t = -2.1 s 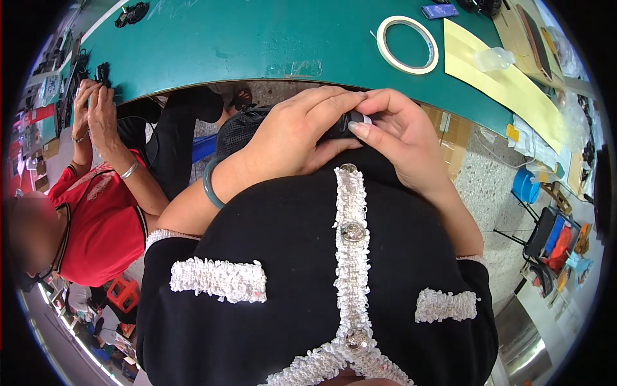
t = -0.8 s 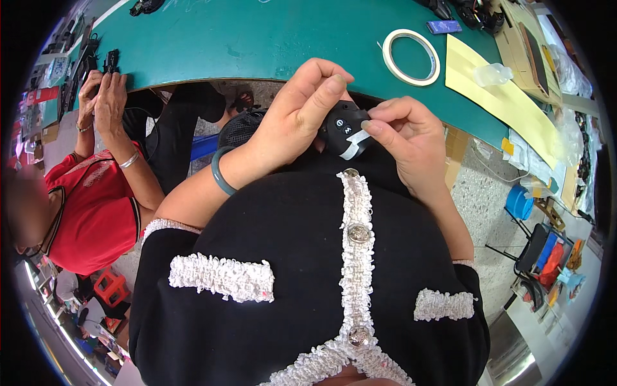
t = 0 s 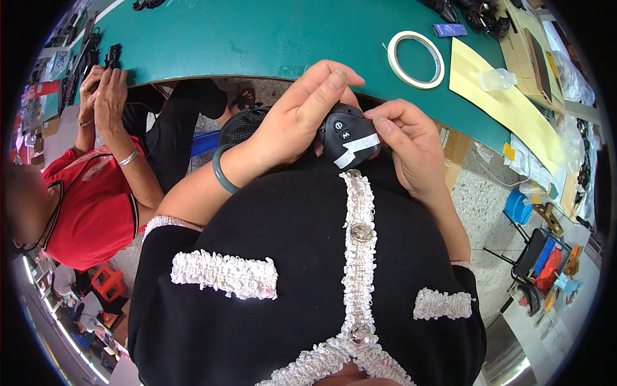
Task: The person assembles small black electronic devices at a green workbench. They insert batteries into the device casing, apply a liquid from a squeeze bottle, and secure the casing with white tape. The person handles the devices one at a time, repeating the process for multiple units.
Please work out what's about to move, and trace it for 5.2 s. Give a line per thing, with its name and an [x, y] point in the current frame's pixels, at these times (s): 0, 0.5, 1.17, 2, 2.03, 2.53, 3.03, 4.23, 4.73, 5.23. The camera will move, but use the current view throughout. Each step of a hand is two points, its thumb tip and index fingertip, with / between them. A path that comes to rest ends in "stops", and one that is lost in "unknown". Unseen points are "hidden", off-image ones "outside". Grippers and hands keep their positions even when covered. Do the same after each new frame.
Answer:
black device with white tape: [348, 137] [345, 144] [338, 158] [336, 159] [336, 159] [335, 157] [333, 156] [362, 122] stops
left hand: [334, 71]/[356, 85] [338, 70]/[367, 95] [337, 88]/[376, 106] [335, 97]/[374, 105] [335, 96]/[375, 105] [335, 98]/[370, 105] [330, 103]/[369, 103] [349, 101]/[364, 80] [362, 158]/[376, 84] [356, 154]/[377, 83]
right hand: [379, 121]/[367, 115] [384, 131]/[368, 129] [372, 149]/[361, 144] [362, 154]/[358, 149] [362, 154]/[359, 148] [365, 149]/[361, 147] [363, 146]/[357, 146] [352, 153]/[368, 96] [367, 147]/[381, 92] [363, 154]/[381, 94]

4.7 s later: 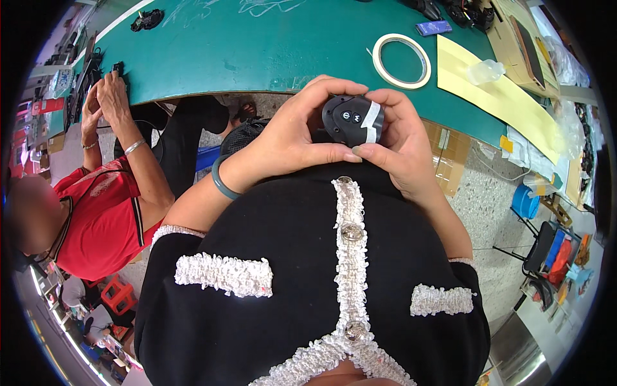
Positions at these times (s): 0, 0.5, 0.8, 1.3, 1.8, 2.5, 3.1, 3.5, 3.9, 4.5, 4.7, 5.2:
black device with white tape: [353, 121] [351, 125] [358, 116] [361, 117] [358, 119] [365, 120] [389, 84] [381, 59] [358, 70] [368, 76] [366, 79] [359, 74]
left hand: [353, 161]/[362, 89] [348, 158]/[361, 87] [347, 149]/[349, 71] [350, 148]/[347, 89] [345, 141]/[344, 103] [353, 146]/[348, 111] [348, 117]/[341, 67] [334, 89]/[332, 50] [342, 92]/[344, 47] [349, 80]/[359, 57] [348, 86]/[356, 55] [346, 95]/[352, 54]
right hand: [356, 150]/[368, 95] [354, 157]/[366, 98] [363, 148]/[375, 105] [362, 142]/[376, 82] [356, 151]/[371, 87] [364, 147]/[373, 86] [387, 101]/[398, 64] [367, 81]/[395, 46] [358, 93]/[369, 55] [361, 102]/[376, 53] [356, 103]/[373, 52] [377, 84]/[369, 61]

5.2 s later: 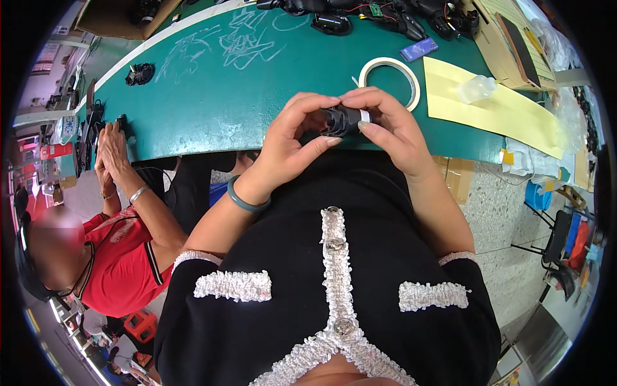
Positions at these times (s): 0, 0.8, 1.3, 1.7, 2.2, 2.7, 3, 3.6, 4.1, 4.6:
black device with white tape: [344, 121] [344, 121] [347, 120] [358, 120] [342, 120] [345, 125] [343, 116] [277, 69] [188, 31] [183, 27]
left hand: [335, 142]/[334, 100] [336, 140]/[337, 101] [337, 137]/[338, 99] [351, 143]/[346, 105] [339, 138]/[335, 108] [346, 149]/[339, 113] [341, 135]/[336, 103] [284, 79]/[270, 60] [193, 26]/[181, 40] [177, 23]/[184, 29]
right hand: [363, 129]/[352, 106] [359, 125]/[352, 107] [359, 123]/[352, 105] [364, 126]/[362, 99] [348, 120]/[344, 101] [343, 128]/[343, 106] [348, 118]/[341, 97] [343, 122]/[350, 83] [342, 132]/[341, 99] [345, 139]/[339, 120]

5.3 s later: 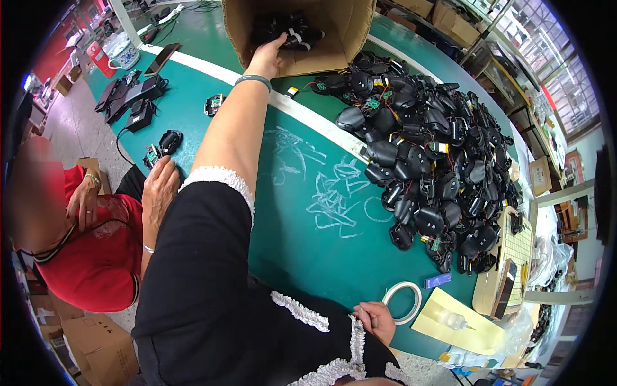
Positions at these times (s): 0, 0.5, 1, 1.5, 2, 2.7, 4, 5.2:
black device with white tape: [287, 38] [287, 62] [289, 83] [286, 98] [290, 100] [296, 102] [295, 104] hidden
open black device with circuit board: [214, 104] [214, 104] [214, 104] [214, 104] [214, 104] [214, 104] [214, 104] [234, 114]
left hand: [288, 33]/[283, 39] [283, 54]/[284, 61] [273, 71]/[288, 85] [280, 97]/[286, 98] [287, 100]/[286, 102] [298, 108]/[290, 100] [296, 108]/[288, 102] [249, 110]/[230, 100]

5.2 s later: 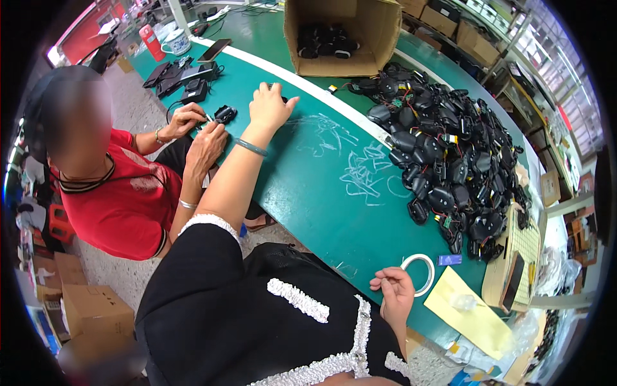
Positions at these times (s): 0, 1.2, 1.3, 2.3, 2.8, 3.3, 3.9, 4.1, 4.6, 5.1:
open black device with circuit board: [281, 100] [360, 261] [361, 260] [360, 264] [360, 267] [364, 263] [353, 265] [352, 257] [368, 255] [363, 258]
left hand: [293, 100]/[277, 89] [332, 269]/[362, 249] [333, 272]/[363, 242] [342, 276]/[361, 255] [351, 287]/[367, 258] [360, 277]/[373, 248] [348, 278]/[363, 248] [342, 264]/[368, 231] [368, 260]/[403, 222] [346, 277]/[360, 242]
right hand: [382, 280]/[384, 272] [379, 276]/[398, 252] [370, 271]/[391, 244] [364, 275]/[384, 258] [364, 279]/[379, 262] [370, 281]/[381, 260] [358, 287]/[375, 258] [360, 281]/[372, 265] [376, 248]/[394, 226] [378, 256]/[390, 240]

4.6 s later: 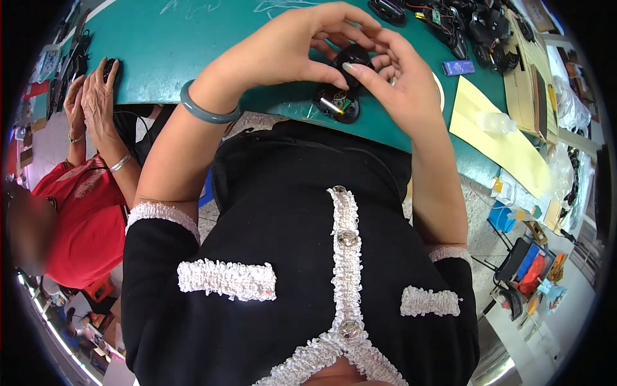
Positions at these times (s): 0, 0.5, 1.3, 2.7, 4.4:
open black device with circuit board: [344, 85] [339, 91] [342, 99] [338, 117] [344, 159]
clear squeeze bottle: [496, 123] [496, 123] [496, 123] [495, 121] [429, 125]
left hand: [345, 90]/[373, 26] [329, 127]/[324, 73] [321, 117]/[328, 71] [344, 87]/[356, 81] [354, 141]/[359, 133]
right hand: [351, 71]/[363, 36] [358, 81]/[365, 56] [363, 107]/[373, 77] [486, 119]/[507, 123] [438, 122]/[434, 113]

